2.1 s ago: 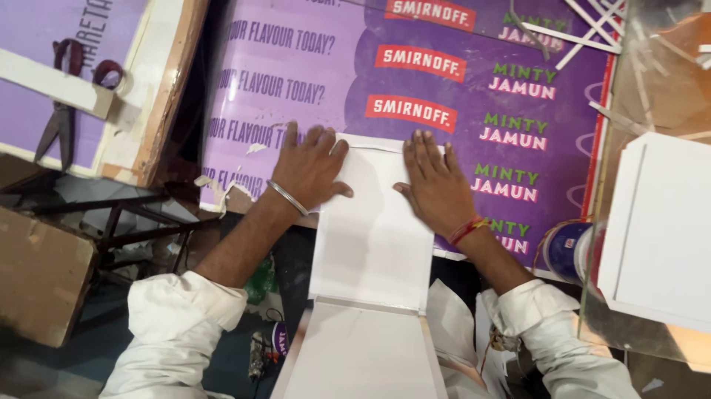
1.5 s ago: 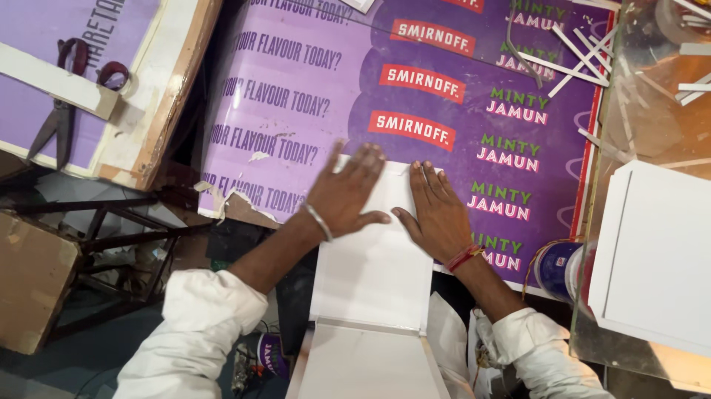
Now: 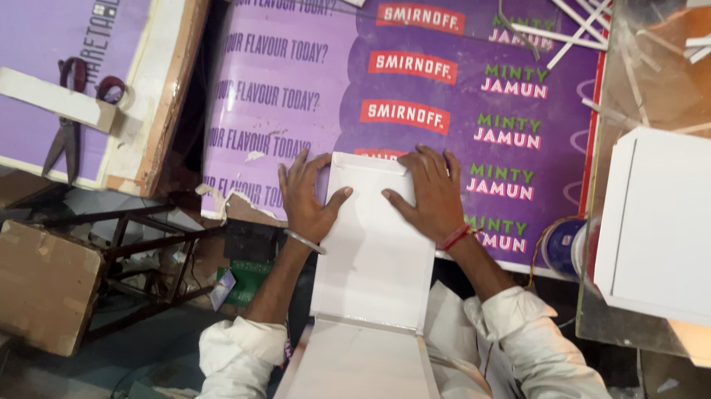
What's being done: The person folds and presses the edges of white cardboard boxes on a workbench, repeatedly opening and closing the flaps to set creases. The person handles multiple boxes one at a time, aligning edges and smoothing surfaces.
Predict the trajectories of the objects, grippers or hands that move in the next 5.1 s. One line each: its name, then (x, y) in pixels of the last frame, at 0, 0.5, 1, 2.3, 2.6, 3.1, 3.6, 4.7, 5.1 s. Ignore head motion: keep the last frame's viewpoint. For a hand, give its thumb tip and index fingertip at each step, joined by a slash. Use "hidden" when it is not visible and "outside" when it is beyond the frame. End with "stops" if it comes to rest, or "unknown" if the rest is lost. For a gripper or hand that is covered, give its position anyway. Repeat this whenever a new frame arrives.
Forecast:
white two-panel cardboard box blank: (368, 320) (358, 320) (339, 274) (372, 298) (375, 296) (389, 299) (387, 300) (367, 297) (359, 300)
left hand: (354, 192)/(330, 161) (355, 197)/(334, 163) (217, 227)/(230, 200) (273, 363)/(295, 333) (280, 236)/(285, 223) (325, 166)/(313, 123) (327, 162)/(317, 112) (323, 171)/(323, 113) (342, 152)/(335, 112)
right hand: (385, 192)/(403, 159) (389, 202)/(405, 173) (473, 172)/(473, 171) (392, 222)/(391, 207) (385, 219)/(381, 196) (421, 149)/(430, 128) (417, 144)/(433, 118) (412, 154)/(431, 128) (417, 148)/(449, 86)

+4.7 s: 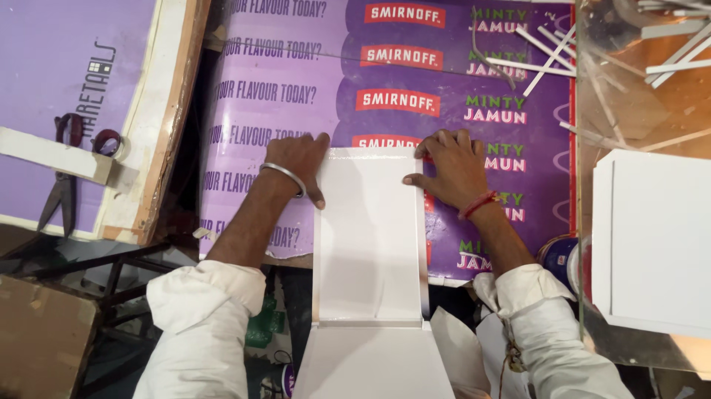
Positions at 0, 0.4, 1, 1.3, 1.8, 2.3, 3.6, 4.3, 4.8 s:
white two-panel cardboard box blank: (370, 321) (369, 323) (370, 307) (367, 310) (371, 317) (391, 318) (348, 19) stops
white two-panel cardboard box blank: (658, 242) (658, 242) (658, 242) (658, 242) (658, 242) (658, 242) (658, 242) (634, 263) (357, 221)
left hand: (319, 205)/(316, 149) (336, 186)/(327, 148) (338, 189)/(331, 164) (346, 183)/(335, 171) (354, 194)/(321, 161) (336, 314)/(343, 306) (637, 254)/(618, 244) (432, 263)/(427, 207) (181, 261)/(158, 236)
right hand: (405, 183)/(421, 157) (409, 178)/(434, 118) (410, 183)/(408, 174) (414, 183)/(405, 173) (420, 189)/(411, 174) (410, 211)/(408, 186) (440, 252)/(441, 237) (462, 255)/(465, 240) (541, 225)/(505, 210)

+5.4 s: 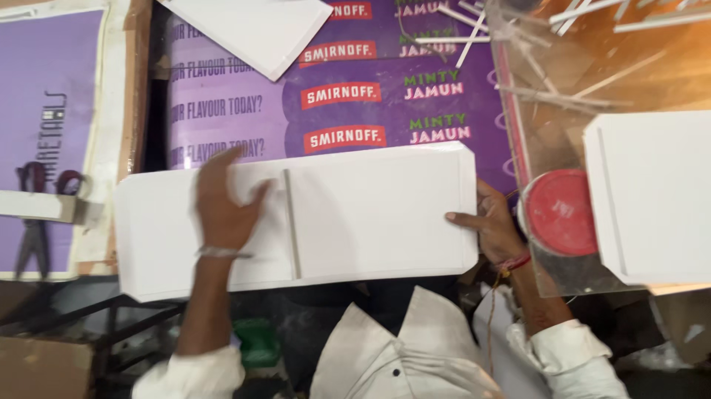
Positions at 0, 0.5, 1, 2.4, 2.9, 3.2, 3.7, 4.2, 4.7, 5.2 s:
white two-panel cardboard box blank: (253, 29) (253, 29) (253, 29) (253, 29) (253, 29) (253, 29) (253, 29) (259, 75) (265, 69) (208, 35)
white two-panel cardboard box blank: (292, 224) (290, 227) (290, 233) (289, 233) (290, 234) (289, 233) (296, 233) (303, 236) (303, 225) (278, 253)
left hand: (268, 184)/(240, 152) (357, 182)/(349, 158) (358, 189)/(349, 165) (379, 218)/(352, 179) (380, 217)/(352, 180) (380, 216)/(352, 178) (382, 211)/(354, 175) (383, 209)/(353, 173) (380, 211)/(360, 178) (369, 216)/(347, 177)
right hand: (447, 219)/(451, 178) (407, 190)/(429, 140) (375, 199)/(376, 163) (380, 201)/(373, 175) (381, 200)/(374, 175) (380, 200)/(374, 175) (293, 123)/(290, 100) (276, 100)/(277, 80) (300, 140)/(298, 119) (295, 140)/(296, 125)

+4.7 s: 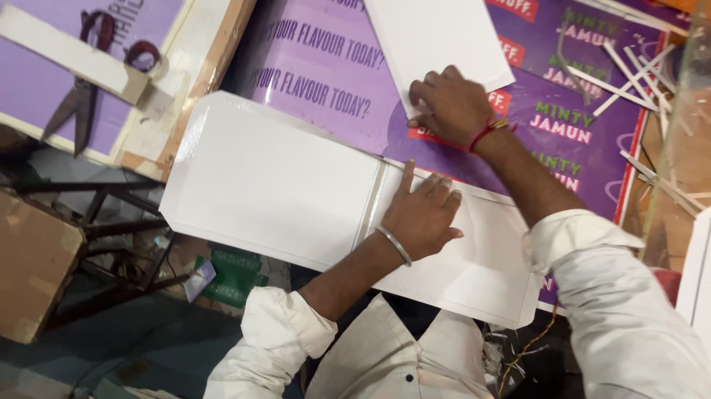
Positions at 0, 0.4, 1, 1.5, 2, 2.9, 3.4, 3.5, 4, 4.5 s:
white two-panel cardboard box blank: (435, 42) outside (394, 116) (449, 93) (437, 92) (452, 95) (461, 98) (462, 99) (392, 123) (413, 121)
white two-panel cardboard box blank: (369, 213) (346, 236) (360, 222) stops
left hand: (457, 238)/(452, 197) (458, 246)/(455, 196) (467, 219)/(460, 185) (376, 123)/(369, 121) (383, 124)/(374, 121) (390, 123)/(378, 118) (388, 128)/(375, 122) (391, 128)/(375, 123) (395, 131)/(383, 127) unknown
right hand: (410, 128)/(418, 105) (409, 127)/(416, 111) (399, 122)/(397, 112) (395, 123)/(399, 116) (399, 127)/(401, 118) (402, 125)/(398, 118) (396, 127)/(398, 119) (396, 126)/(398, 118) (402, 127)/(403, 126) (396, 125)/(404, 124)

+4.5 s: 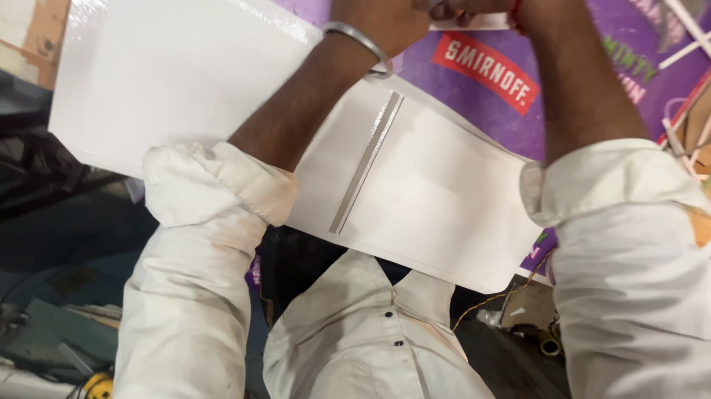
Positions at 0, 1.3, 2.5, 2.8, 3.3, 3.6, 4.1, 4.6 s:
white two-panel cardboard box blank: (472, 20) outside outside stops
white two-panel cardboard box blank: (367, 163) (367, 163) (369, 156) (386, 164) (377, 158) (375, 146) (378, 145) (390, 154)
right hand: (443, 19)/(453, 19) outside (422, 248)/(427, 230) (418, 232)/(442, 194) (480, 182)/(504, 114) (482, 168)/(514, 112) (479, 166)/(510, 117) (489, 169)/(537, 129)

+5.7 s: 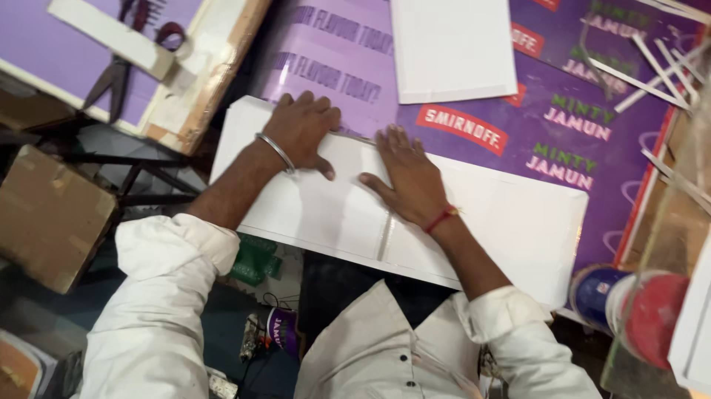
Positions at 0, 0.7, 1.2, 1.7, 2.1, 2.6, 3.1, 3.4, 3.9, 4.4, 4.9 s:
white two-panel cardboard box blank: (392, 207) (400, 208) (396, 209) (394, 205) (400, 216) (401, 216) (425, 68) (380, 171) (394, 199) stops
left hand: (329, 181)/(329, 132) (331, 163)/(293, 114) (364, 172)/(334, 119) (315, 152)/(270, 113) (350, 272)/(344, 273) (356, 245)/(344, 234) outside (450, 128)/(474, 115) (438, 167)/(451, 149) (435, 195)/(450, 151) (436, 185)/(446, 152)
right hand: (366, 180)/(389, 135) (347, 177)/(360, 140) (428, 196)/(446, 161) (429, 194)/(447, 157) (428, 204)/(451, 163) (447, 212)/(466, 167) (430, 227)/(440, 206) (312, 364)/(288, 325) (473, 194)/(505, 136) (489, 206)/(513, 167) (492, 195)/(511, 169)

